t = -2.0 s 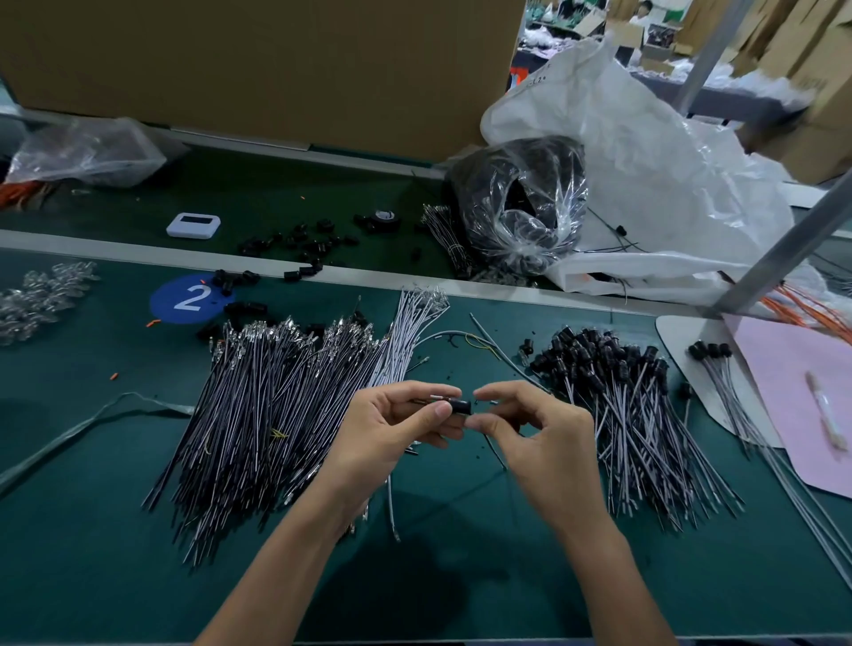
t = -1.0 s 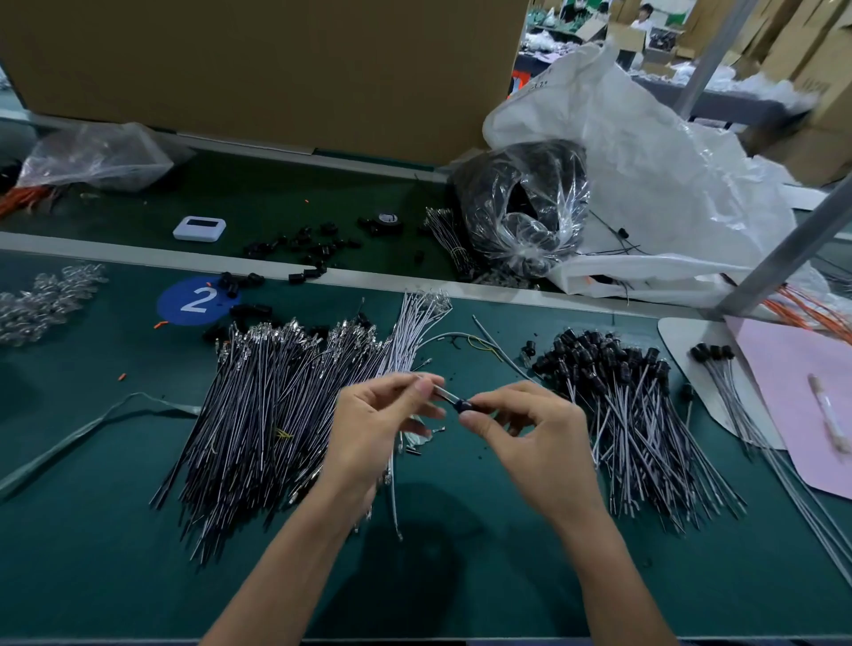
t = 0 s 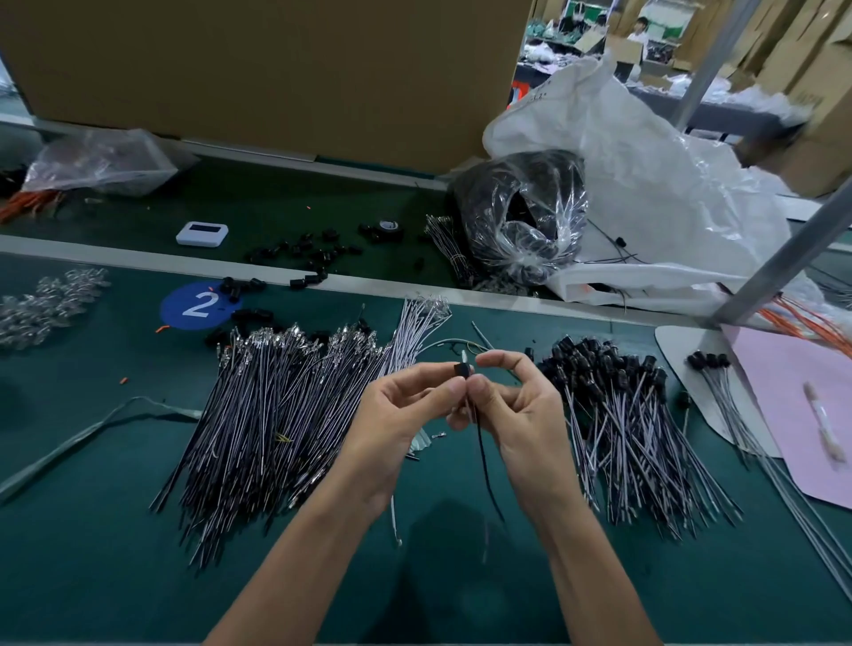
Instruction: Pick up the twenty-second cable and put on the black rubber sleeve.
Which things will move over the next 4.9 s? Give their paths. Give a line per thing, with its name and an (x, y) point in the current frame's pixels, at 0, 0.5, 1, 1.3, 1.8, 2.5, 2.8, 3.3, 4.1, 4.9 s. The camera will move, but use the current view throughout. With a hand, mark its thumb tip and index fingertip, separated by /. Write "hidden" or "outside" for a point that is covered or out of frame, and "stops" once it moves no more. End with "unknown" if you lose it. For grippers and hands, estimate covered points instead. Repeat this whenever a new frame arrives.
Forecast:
two-wire cable: (482, 453) (474, 428) (472, 443) (473, 443) (471, 444) (469, 432) (461, 432) (463, 460) (468, 479) (462, 475)
black rubber sleeve: (463, 369) (454, 369) (460, 390) (460, 387) (453, 388) (460, 389) (448, 384) (456, 397) (456, 386) (465, 395)
left hand: (472, 382)/(473, 371) (459, 379)/(467, 369) (456, 367)/(464, 361) (444, 362)/(462, 356) (439, 359)/(457, 349) (453, 384)/(452, 345) (466, 405)/(470, 377) (477, 415)/(470, 364) (467, 401)/(476, 368) (473, 411)/(481, 378)
right hand: (467, 379)/(472, 365) (457, 409)/(453, 411) (459, 408)/(455, 410) (464, 405)/(456, 411) (457, 405)/(447, 405) (461, 399)/(451, 407) (452, 410)/(445, 419) (455, 413)/(453, 423) (450, 416)/(452, 432) (452, 419)/(455, 440)

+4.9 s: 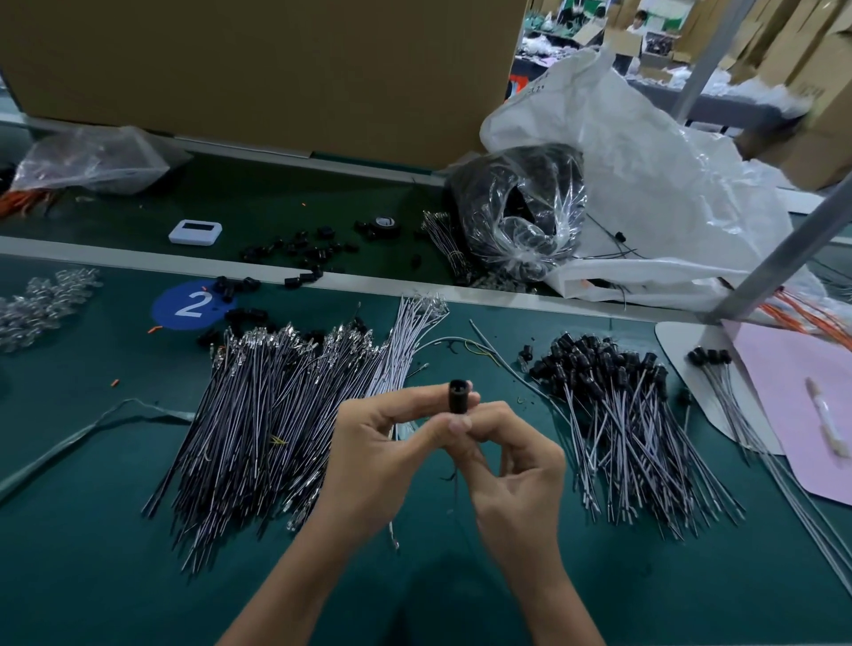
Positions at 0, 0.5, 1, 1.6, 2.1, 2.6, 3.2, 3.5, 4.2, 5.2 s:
two-wire cable: (455, 480) (439, 478) (437, 486) (415, 472) (416, 458) (410, 461) (428, 422) (427, 426) (422, 434) (430, 427)
black rubber sleeve: (458, 397) (445, 411) (421, 381) (421, 402) (422, 399) (413, 374) (450, 377) (453, 385) (449, 406) (456, 399)
small insert piece: hidden hidden hidden hidden hidden (441, 323) (463, 361) (462, 373) (458, 397) hidden
left hand: (466, 414)/(475, 380) (455, 428)/(463, 402) (436, 399)/(445, 403) (425, 418)/(432, 420) (428, 413)/(433, 416) (424, 391)/(417, 369) (451, 390)/(457, 372) (454, 398)/(460, 378) (443, 415)/(457, 397) (452, 406)/(471, 390)
right hand: (445, 422)/(449, 443) (427, 431)/(438, 454) (418, 430)/(411, 443) (500, 281)/(482, 270) (497, 279)/(486, 282) (441, 329)/(441, 314) (461, 371)/(461, 356) (464, 383)/(459, 369) (465, 404)/(454, 392) (466, 400)/(455, 382)

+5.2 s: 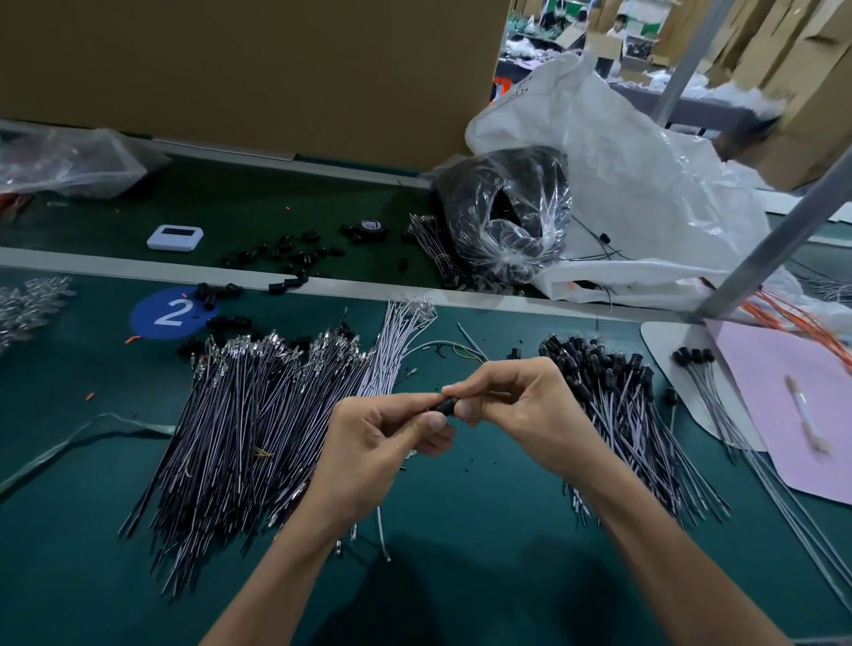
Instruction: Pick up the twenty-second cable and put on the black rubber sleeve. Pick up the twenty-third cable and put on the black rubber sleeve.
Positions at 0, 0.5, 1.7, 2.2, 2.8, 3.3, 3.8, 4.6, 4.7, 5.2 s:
two-wire cable: (419, 437) (568, 466) hidden hidden hidden hidden hidden hidden hidden hidden
black rubber sleeve: (446, 406) (619, 379) hidden hidden hidden hidden hidden hidden hidden hidden
grey wire: hidden hidden hidden hidden (400, 392) (413, 392) (473, 390) (484, 428) (486, 415) (439, 407)
left hand: (442, 414)/(460, 398) (444, 454)/(458, 427) (376, 436)/(376, 407) (371, 445)/(374, 420) (369, 440)/(377, 420) (375, 435)/(376, 418) (377, 433)/(381, 409) (283, 415)/(288, 399) (300, 404)/(311, 391) (425, 461)/(451, 450)
right hand: (456, 406)/(444, 389) (637, 375)/(614, 373) (380, 397)/(376, 407) (394, 391)/(394, 394) (401, 401)/(403, 411) (417, 380)/(414, 396) (476, 349)/(472, 342) (488, 435)/(482, 438) (489, 422)/(483, 426) (432, 393)/(429, 399)

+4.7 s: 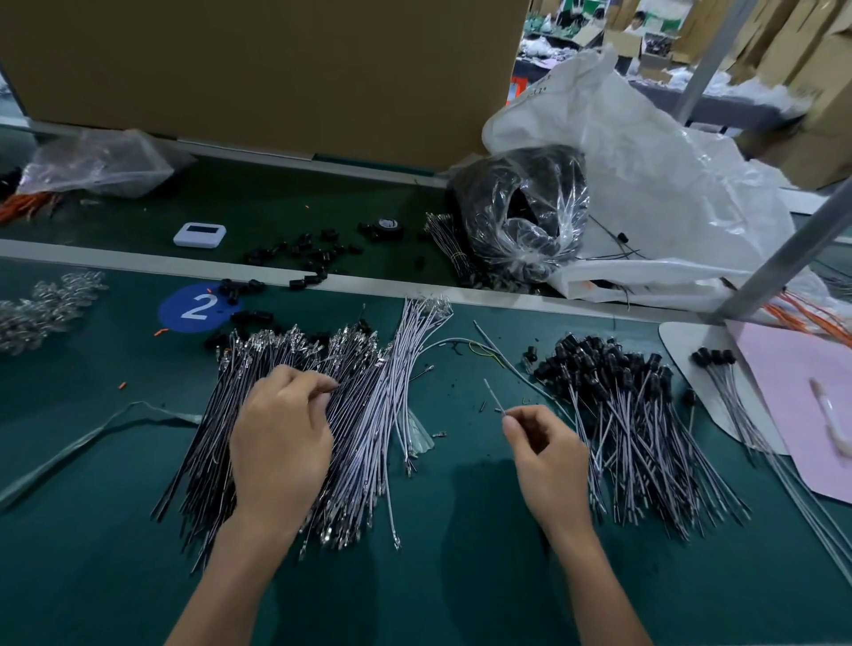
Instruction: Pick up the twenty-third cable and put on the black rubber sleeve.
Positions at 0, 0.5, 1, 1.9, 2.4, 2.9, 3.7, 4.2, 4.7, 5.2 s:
grey wire: (503, 412) (458, 402) (457, 394) (505, 404) (506, 401) (506, 398) (506, 382) (490, 386) (501, 385) (490, 387)
black wire: hidden (467, 455) (470, 461) (503, 411) (501, 407) (501, 408) (498, 384) (480, 387) (488, 389) (484, 396)
black rubber sleeve: (321, 276) (321, 276) (321, 276) hidden hidden hidden (457, 362) (437, 356) (452, 366) (466, 380)
left hand: (322, 396)/(332, 384) (444, 454)/(469, 443) (450, 451)/(479, 443) (328, 283)/(330, 273) (336, 282)/(350, 276) (478, 400)/(488, 394) (452, 364)/(463, 343) (426, 356)/(435, 341) (444, 364)/(446, 348) (459, 379)/(448, 358)
right hand: (506, 419)/(500, 422) (450, 388)/(448, 393) (452, 390)/(447, 395) (507, 407)/(502, 409) (509, 405)/(504, 407) (509, 403)/(506, 406) (512, 389)/(505, 395) (493, 392)/(489, 398) (502, 390)/(496, 399) (492, 392)/(486, 402)

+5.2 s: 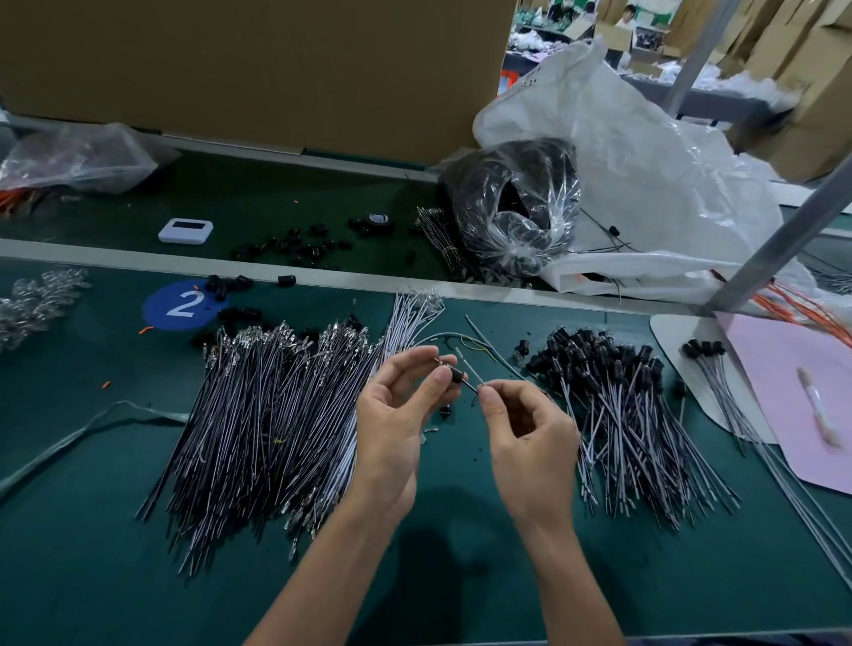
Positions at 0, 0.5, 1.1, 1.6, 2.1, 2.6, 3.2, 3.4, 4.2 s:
grey wire: (481, 381) (478, 383) (473, 396) (441, 385) (422, 379) (468, 378) (472, 431) (464, 424) (459, 442)
black wire: (474, 390) (475, 405) (460, 401) (438, 386) (422, 381) (475, 375) (481, 451) (474, 435) (464, 452)
black rubber sleeve: (455, 374) (458, 392) (444, 383) (456, 397) (484, 405) (546, 347) (458, 375) (441, 359) (441, 383)
left hand: (448, 373)/(438, 353) (448, 390)/(454, 375) (431, 384)/(437, 372) (444, 392)/(451, 382) (360, 354)/(369, 348) (392, 398)/(388, 376) (460, 381)/(467, 360) (445, 367)/(448, 343) (430, 357)/(441, 343)
right hand: (483, 386)/(476, 396) (478, 390)/(476, 396) (481, 402)/(479, 396) (455, 411)/(459, 384) (477, 413)/(480, 399) (535, 356)/(529, 348) (450, 396)/(469, 355) (444, 406)/(448, 386) (443, 409)/(440, 408)

